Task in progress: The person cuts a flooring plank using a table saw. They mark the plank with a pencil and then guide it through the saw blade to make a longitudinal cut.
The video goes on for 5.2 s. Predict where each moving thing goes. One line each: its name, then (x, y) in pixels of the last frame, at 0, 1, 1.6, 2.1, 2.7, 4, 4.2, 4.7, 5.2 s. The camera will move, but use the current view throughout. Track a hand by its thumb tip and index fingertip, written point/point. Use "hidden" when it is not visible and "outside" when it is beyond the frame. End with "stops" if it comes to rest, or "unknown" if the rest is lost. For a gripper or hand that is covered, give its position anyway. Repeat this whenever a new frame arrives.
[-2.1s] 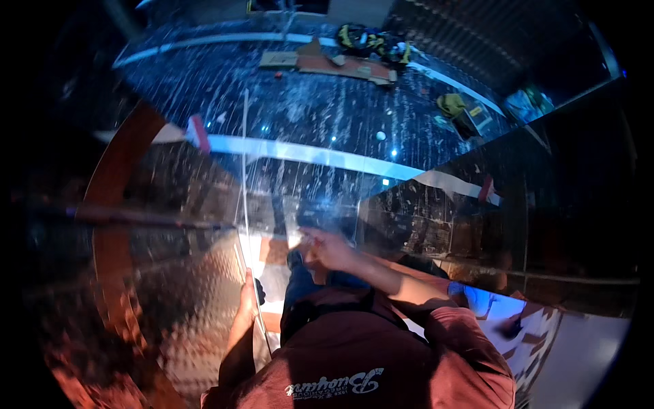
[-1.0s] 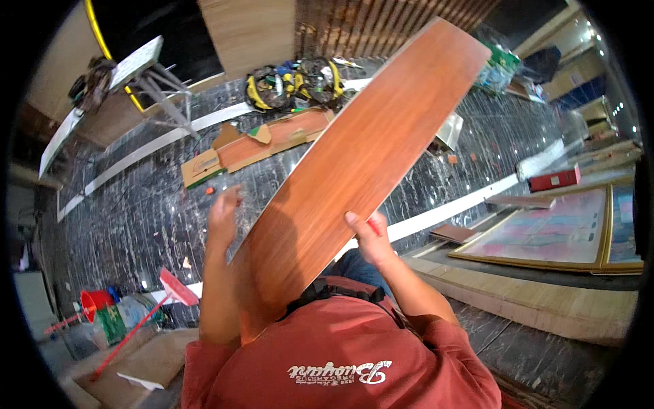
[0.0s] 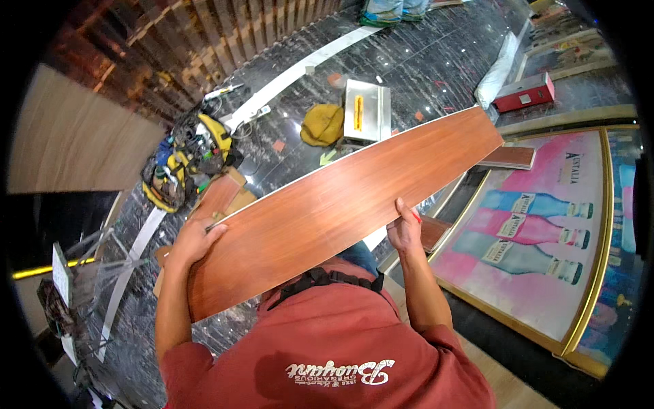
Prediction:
long reddish-brown flooring plank: (342, 202) (359, 105) (358, 100) (368, 106) (377, 103) (391, 93) stops
red pencil: (417, 217) hidden hidden (396, 151) (377, 139) (406, 118) (410, 116) (393, 124) (392, 123)
portable silver table saw with yellow insert: (367, 110) (366, 118) (369, 120) (372, 140) (366, 134) stops
left hand: (224, 228)/(218, 229) (326, 126)/(315, 129) (338, 118)/(332, 116) (350, 119)/(345, 114) (352, 119)/(351, 111) (369, 101)/(368, 95) stops
right hand: (400, 201)/(397, 191) (379, 114)/(376, 115) (390, 113)/(391, 118) (390, 145)/(395, 147) (372, 133)/(377, 134) (390, 116)/(391, 120) (407, 111)/(407, 113) (390, 121)/(392, 120) (390, 119)/(392, 118)

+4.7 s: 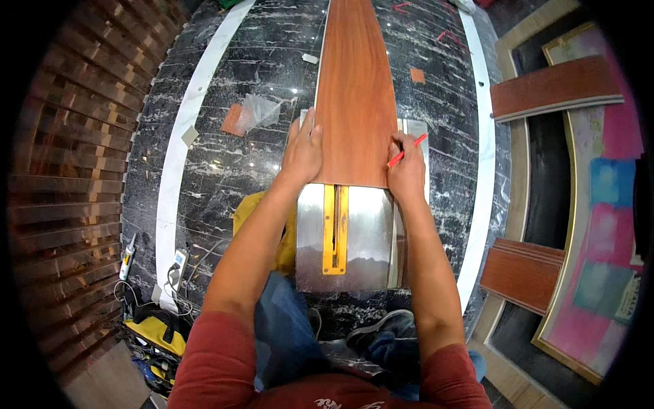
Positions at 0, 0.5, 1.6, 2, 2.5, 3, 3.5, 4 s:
long reddish-brown flooring plank: (354, 72) (352, 82) (352, 97) (351, 99) (352, 102) (352, 104) (353, 107) (354, 110)

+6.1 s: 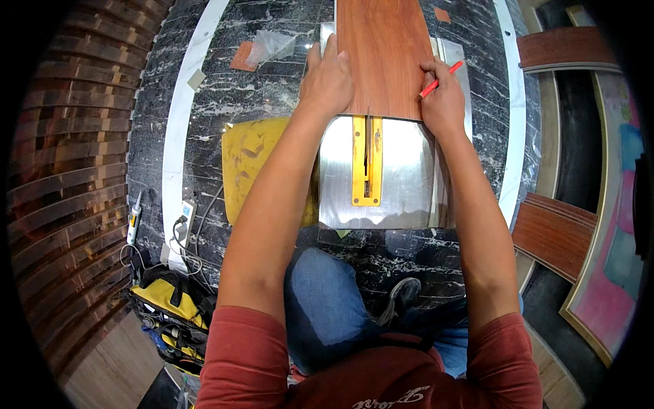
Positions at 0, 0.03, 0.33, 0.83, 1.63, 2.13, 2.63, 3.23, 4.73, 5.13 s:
long reddish-brown flooring plank: (381, 22) (381, 22) (381, 24) (383, 23) (384, 27) (383, 31) (385, 31) (386, 36) (388, 51) (385, 54)
red pencil: (440, 80) (441, 80) (441, 82) (441, 88) (441, 98) (441, 108) (439, 117) (439, 128) (434, 157) (436, 165)
left hand: (343, 53)/(328, 38) (343, 53)/(328, 38) (342, 56)/(328, 39) (342, 63)/(328, 44) (342, 72)/(328, 52) (344, 81)/(327, 62) (344, 92)/(328, 68) (344, 105)/(327, 79) (340, 95)/(323, 70) (343, 104)/(325, 76)
right hand: (426, 73)/(425, 66) (426, 74)/(425, 66) (428, 76)/(426, 70) (428, 81)/(427, 72) (428, 91)/(427, 82) (429, 103)/(428, 93) (427, 111)/(427, 99) (427, 128)/(428, 112) (421, 159)/(424, 144) (422, 167)/(425, 151)

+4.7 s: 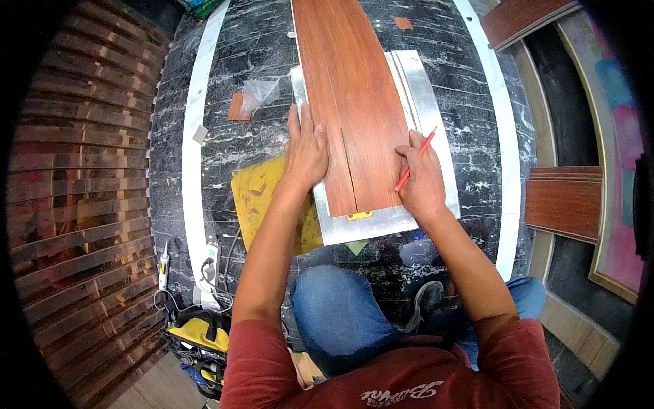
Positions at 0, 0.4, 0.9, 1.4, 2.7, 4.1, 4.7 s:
long reddish-brown flooring plank: (350, 77) (348, 80) (350, 89) (355, 95) (350, 96) (360, 114) (364, 124)
red pencil: (415, 160) (419, 166) (421, 179) (422, 190) (426, 193) (435, 244) (437, 259)
left hand: (320, 126)/(302, 107) (324, 133)/(305, 112) (328, 146)/(308, 125) (330, 157)/(310, 135) (332, 165)/(312, 140) (336, 180)/(315, 155) (339, 197)/(318, 171)
right hand: (404, 164)/(403, 150) (407, 171)/(406, 156) (410, 180)/(409, 168) (412, 193)/(410, 177) (415, 195)/(412, 183) (419, 239)/(429, 221) (422, 253)/(431, 235)

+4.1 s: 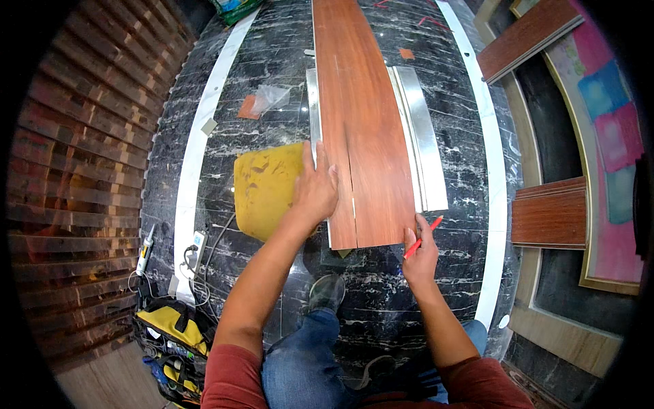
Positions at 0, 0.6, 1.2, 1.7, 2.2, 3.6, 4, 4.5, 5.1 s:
long reddish-brown flooring plank: (361, 110) (363, 118) (360, 119) (363, 125) (364, 133) (366, 146) (367, 151) (368, 155) (367, 158)
red pencil: (423, 237) (425, 252) (417, 249) (419, 258) (420, 264) (419, 286) (420, 290) (421, 294) (420, 298)
left hand: (333, 168)/(317, 144) (334, 181)/(317, 157) (330, 159)/(314, 136) (332, 164)/(316, 141) (335, 173)/(317, 148) (337, 198)/(318, 172) (337, 203)/(318, 177) (338, 208)/(319, 182) (337, 212)/(318, 186)
right hand: (407, 231)/(417, 216) (410, 244)/(419, 229) (404, 237)/(404, 226) (407, 245)/(406, 235) (406, 254)/(408, 242) (407, 277)/(409, 263) (407, 282)/(410, 267) (408, 287)/(408, 274) (407, 291)/(410, 277)

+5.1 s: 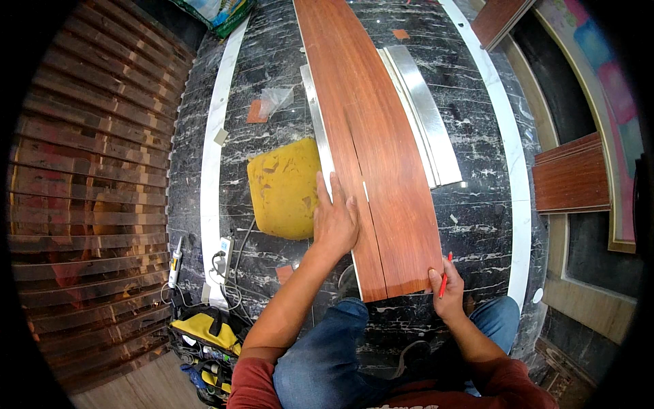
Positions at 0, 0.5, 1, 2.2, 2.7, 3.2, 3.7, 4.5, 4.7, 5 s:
long reddish-brown flooring plank: (373, 140) (375, 140) (391, 128) (339, 86) (251, 90) (194, 168) (155, 152) (208, 174) (202, 174) (210, 183)
red pencil: (446, 277) (448, 279) (517, 274) (629, 203) (564, 192) (260, 270) (259, 173) (264, 113) (265, 105) (277, 92)
portable silver table saw with yellow insert: (379, 125) (379, 125) (379, 125) (363, 126) (251, 192) (206, 219) stops
left hand: (351, 198)/(329, 175) (351, 200)/(327, 175) (303, 155)/(303, 151) (310, 118)/(318, 128) (213, 224)/(223, 227) (170, 279)/(182, 245) (158, 266)/(155, 234) (167, 301)/(163, 291) (163, 310)/(173, 307) (172, 306)/(182, 303)
right hand: (431, 271)/(433, 256) (434, 273)/(434, 259) (497, 258)/(482, 245) (610, 180)/(577, 172) (523, 188)/(486, 194) (237, 288)/(226, 282) (371, 87)/(369, 100) (262, 94)/(261, 90) (242, 114)/(241, 107) (257, 102)/(255, 100)

